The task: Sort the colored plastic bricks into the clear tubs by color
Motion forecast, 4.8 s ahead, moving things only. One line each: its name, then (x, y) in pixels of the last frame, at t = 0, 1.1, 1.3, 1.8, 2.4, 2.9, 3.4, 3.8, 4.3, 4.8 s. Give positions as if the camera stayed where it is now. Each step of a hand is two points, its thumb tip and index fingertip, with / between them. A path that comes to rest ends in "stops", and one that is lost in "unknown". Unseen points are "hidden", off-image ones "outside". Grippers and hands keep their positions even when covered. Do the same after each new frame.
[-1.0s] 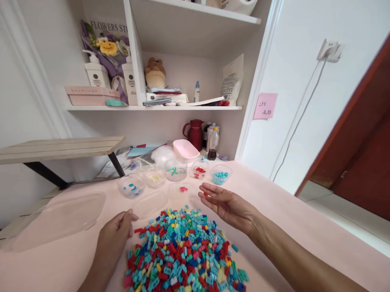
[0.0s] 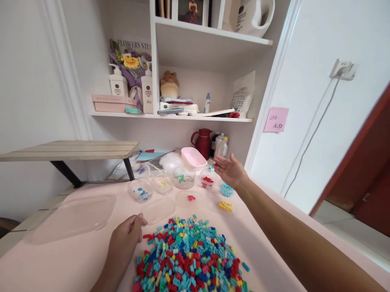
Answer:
light blue brick: hidden hidden hidden hidden hidden hidden hidden hidden (224, 229) (231, 216)
right hand: (230, 155)/(217, 157) (227, 241)/(218, 238) (233, 231)/(225, 230) (234, 241)/(228, 239) (227, 239)/(221, 239) (228, 251)/(223, 248) (230, 262)/(219, 254) (226, 257)/(219, 256) (225, 233)/(221, 232) (233, 207)/(225, 206)

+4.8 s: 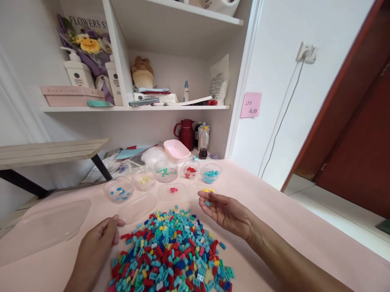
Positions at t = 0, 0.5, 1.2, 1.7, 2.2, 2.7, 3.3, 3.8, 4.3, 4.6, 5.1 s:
light blue brick: (208, 204) (217, 165) hidden hidden hidden hidden hidden hidden hidden hidden hidden
right hand: (210, 194)/(203, 194) (225, 146)/(214, 152) (207, 202)/(203, 204) (203, 220)/(192, 215) (204, 222)/(193, 219) (208, 224)/(200, 225) (215, 230)/(205, 225) (208, 218)/(197, 216) (195, 217)/(188, 211) (197, 219)/(186, 213) (197, 227)/(181, 234)

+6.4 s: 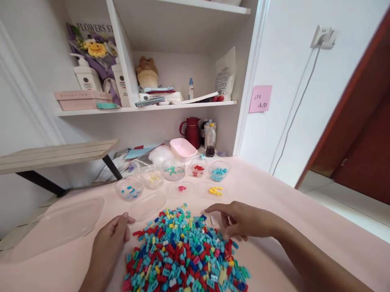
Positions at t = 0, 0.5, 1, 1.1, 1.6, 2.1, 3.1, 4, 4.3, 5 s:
right hand: (225, 239)/(207, 215) (215, 252)/(198, 232) (251, 270)/(240, 285) outside (232, 239)/(218, 245) (212, 216)/(200, 206) (212, 218)/(212, 223) (211, 223)/(207, 227) (210, 216)/(208, 222) (217, 225)/(208, 230)

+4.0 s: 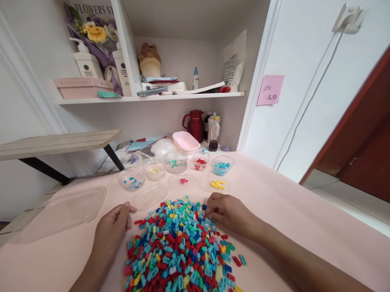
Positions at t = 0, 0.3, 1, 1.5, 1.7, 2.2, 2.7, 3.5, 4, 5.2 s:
pale yellow brick: hidden hidden hidden hidden hidden (181, 187) (145, 165) (154, 158) hidden hidden
right hand: (212, 215)/(208, 219) (211, 209)/(209, 214) (218, 217)/(209, 222) (219, 221)/(210, 222) (214, 224)/(210, 224) (182, 189)/(185, 189) (146, 167)/(147, 168) (156, 157)/(156, 157) (188, 180)/(187, 184) (188, 213)/(182, 210)

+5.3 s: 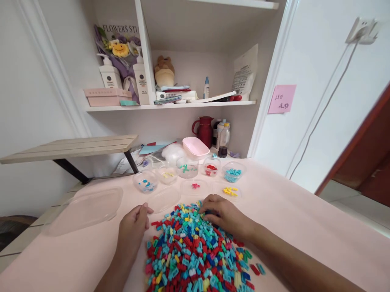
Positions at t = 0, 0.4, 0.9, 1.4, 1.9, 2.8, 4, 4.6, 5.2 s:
pale yellow brick: hidden hidden hidden hidden hidden (218, 199) hidden (223, 188) hidden
right hand: (204, 218)/(199, 217) (210, 201)/(210, 201) (208, 205)/(204, 209) (209, 209)/(201, 211) (211, 211)/(202, 211) (217, 190)/(213, 190) (231, 237)/(224, 225) (226, 193)/(222, 192) (210, 194)/(204, 198)

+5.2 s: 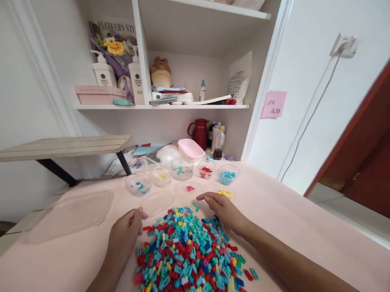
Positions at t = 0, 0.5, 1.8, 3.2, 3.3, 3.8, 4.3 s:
right hand: (204, 197)/(198, 201) (204, 206)/(198, 208) unknown

